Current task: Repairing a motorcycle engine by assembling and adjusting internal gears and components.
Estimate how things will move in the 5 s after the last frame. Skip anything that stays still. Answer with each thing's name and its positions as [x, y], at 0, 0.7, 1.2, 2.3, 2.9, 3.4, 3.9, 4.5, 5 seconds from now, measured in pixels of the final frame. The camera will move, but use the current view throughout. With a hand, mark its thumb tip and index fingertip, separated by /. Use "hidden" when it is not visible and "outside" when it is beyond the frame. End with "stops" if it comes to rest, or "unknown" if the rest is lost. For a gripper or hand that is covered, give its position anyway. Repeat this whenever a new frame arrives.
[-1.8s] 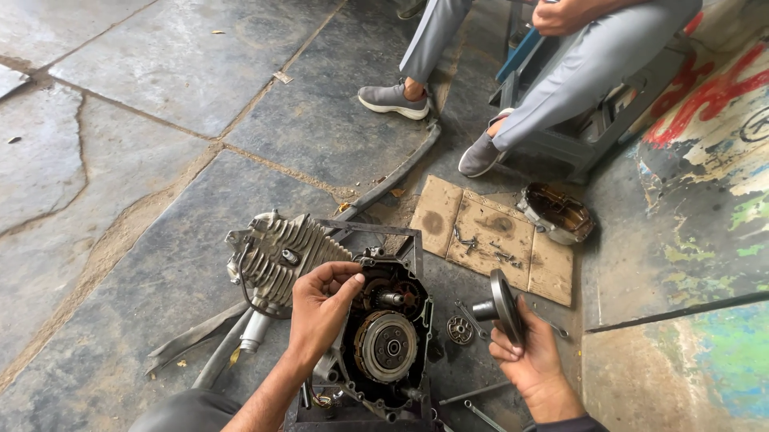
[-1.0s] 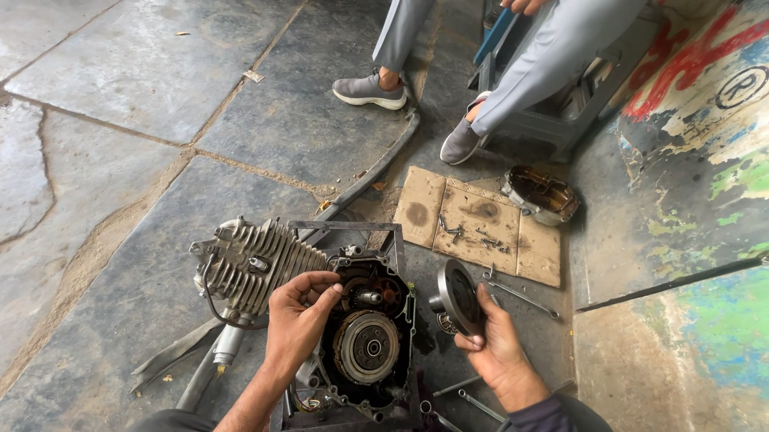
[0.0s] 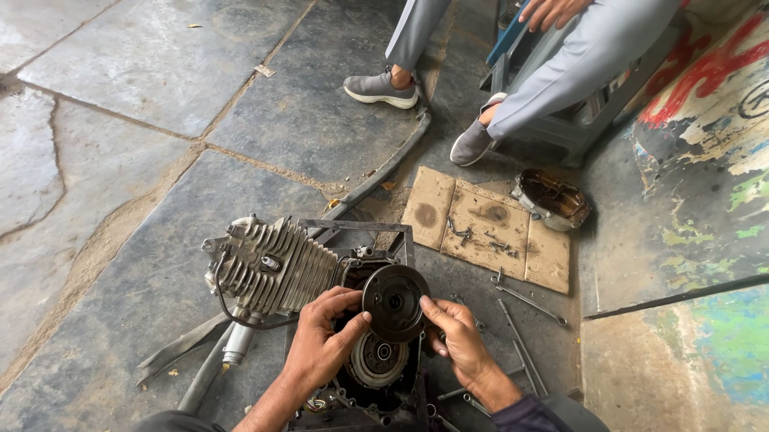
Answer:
dark round metal rotor with hub: [395, 301] [398, 302] [395, 303] [389, 300] [387, 301] [385, 300] [385, 298] [382, 288] [386, 293]
left hand: [369, 315]/[370, 301] [377, 323]/[355, 268] [383, 333]/[355, 270] [366, 304]/[346, 267] [363, 298]/[344, 269] [364, 306]/[349, 276] [366, 306]/[351, 281] [367, 306]/[355, 288] [378, 327]/[363, 284]
right hand: [427, 301]/[412, 315] [429, 294]/[419, 289] [424, 288]/[421, 282] [403, 346]/[409, 352] [403, 335]/[401, 344] [418, 303]/[416, 308] [436, 311]/[426, 292] [396, 304]/[392, 295] [398, 315]/[385, 305]

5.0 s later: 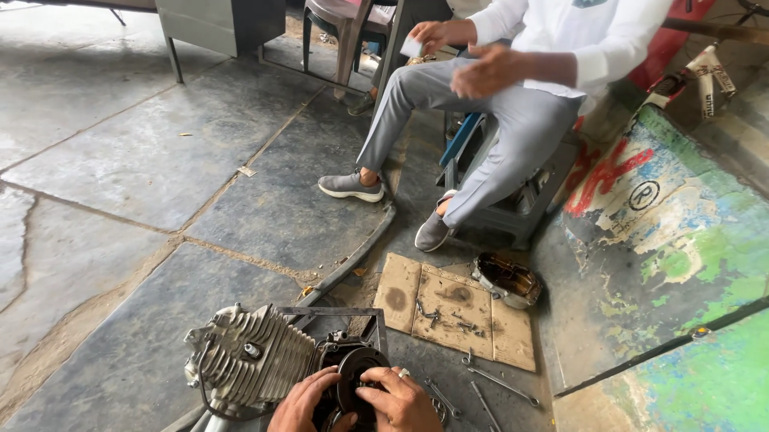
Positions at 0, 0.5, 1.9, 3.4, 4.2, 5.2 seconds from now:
left hand: [353, 416]/[338, 370] [350, 418]/[337, 370] [365, 419]/[353, 372] [346, 429]/[335, 373] [339, 427]/[331, 368] [333, 420]/[320, 373]
right hand: [372, 400]/[360, 391] [360, 395]/[358, 383] [375, 384]/[393, 385] [353, 385]/[370, 375] [354, 384]/[371, 378] [351, 386]/[369, 392]

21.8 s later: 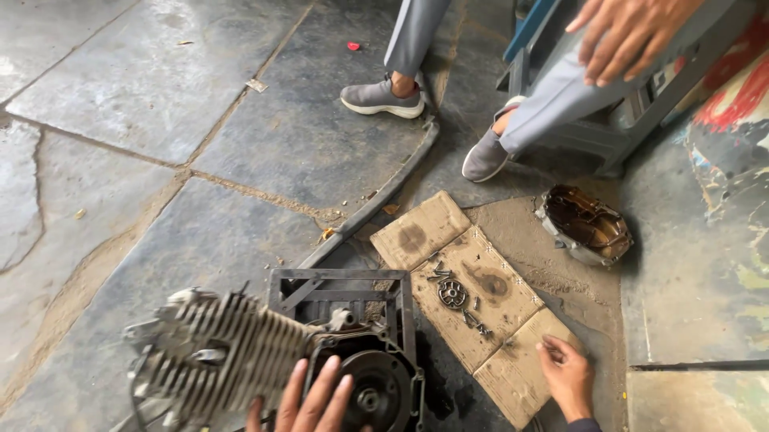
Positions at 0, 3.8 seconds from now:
left hand: [359, 421]/[345, 377] [392, 357]/[372, 338]

